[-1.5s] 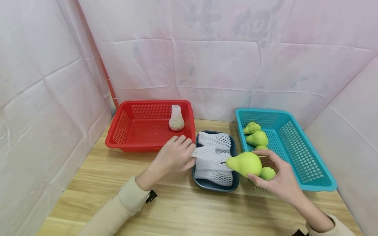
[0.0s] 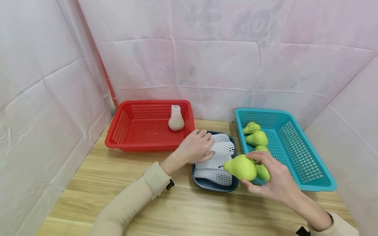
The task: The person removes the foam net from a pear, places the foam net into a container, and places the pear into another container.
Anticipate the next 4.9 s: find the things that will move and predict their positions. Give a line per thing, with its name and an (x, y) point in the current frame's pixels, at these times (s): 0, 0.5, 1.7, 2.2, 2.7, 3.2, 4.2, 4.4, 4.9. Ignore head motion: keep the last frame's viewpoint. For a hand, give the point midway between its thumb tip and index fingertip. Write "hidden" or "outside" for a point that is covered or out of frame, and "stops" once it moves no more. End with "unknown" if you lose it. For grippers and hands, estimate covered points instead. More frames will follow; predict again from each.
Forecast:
smooth green pear: (242, 167) (242, 167) (248, 161) (256, 154) (268, 145) (280, 136) (280, 130) (279, 130) (277, 133)
white foam net: (220, 148) (219, 148) (212, 150) stops
left hand: (218, 148) (218, 150) (199, 158) (189, 159) (181, 161) (176, 163) stops
right hand: (252, 171) (252, 173) (260, 167) (268, 160) (280, 149) (292, 139) (288, 132) (286, 133) (284, 136)

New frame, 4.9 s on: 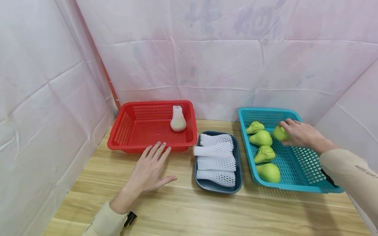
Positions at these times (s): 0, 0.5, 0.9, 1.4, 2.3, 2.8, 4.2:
right hand: (289, 135) (289, 138) (287, 137) (285, 136) (275, 147) (269, 156) (266, 169)

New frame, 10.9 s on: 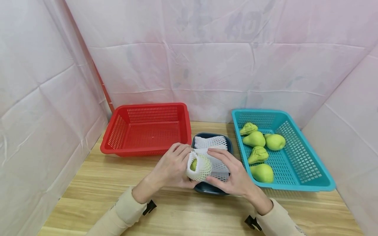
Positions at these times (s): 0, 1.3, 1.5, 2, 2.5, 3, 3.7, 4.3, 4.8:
wrinkled green pear-shaped fruit: (199, 167) (205, 164) (205, 163) (207, 162) (205, 161) (202, 162) (201, 162) (198, 164) (200, 167)
right hand: (212, 167) (211, 166) (213, 166) (215, 165) (213, 166) (210, 167) (214, 169) (227, 161) (221, 165)

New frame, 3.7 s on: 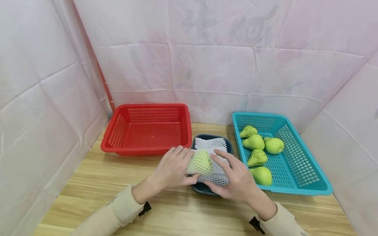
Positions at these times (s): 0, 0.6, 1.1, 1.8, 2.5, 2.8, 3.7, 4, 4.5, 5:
wrinkled green pear-shaped fruit: (201, 163) (198, 165) (200, 168) (200, 169) (202, 171) (204, 171) (210, 171) (214, 171) (221, 169) (230, 169)
white foam net: (200, 164) (198, 166) (199, 169) (199, 169) (200, 172) (201, 173) (202, 172) (201, 171) (197, 170) (195, 167)
left hand: (202, 166) (200, 168) (201, 171) (202, 170) (204, 174) (205, 174) (200, 174) (198, 173) (194, 172) (192, 170)
right hand: (215, 170) (227, 163) (221, 166) (217, 174) (213, 178) (215, 178) (220, 176) (224, 175) (231, 173) (241, 173)

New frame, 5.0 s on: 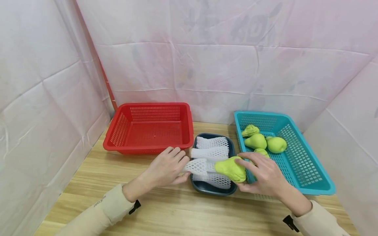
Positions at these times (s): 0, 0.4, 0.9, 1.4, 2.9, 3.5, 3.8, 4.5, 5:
wrinkled green pear-shaped fruit: (232, 168) (238, 169) (249, 169) (258, 170) (270, 163) (281, 158) (285, 156) (285, 158) (282, 163)
white foam net: (197, 167) (200, 167) (212, 171) (221, 175) (216, 180) stops
left hand: (193, 169) (197, 168) (210, 173) (219, 177) (208, 177) (192, 171) (187, 170) unknown
right hand: (243, 173) (250, 173) (262, 174) (270, 174) (285, 168) (295, 162) (299, 161) (297, 162) (294, 167)

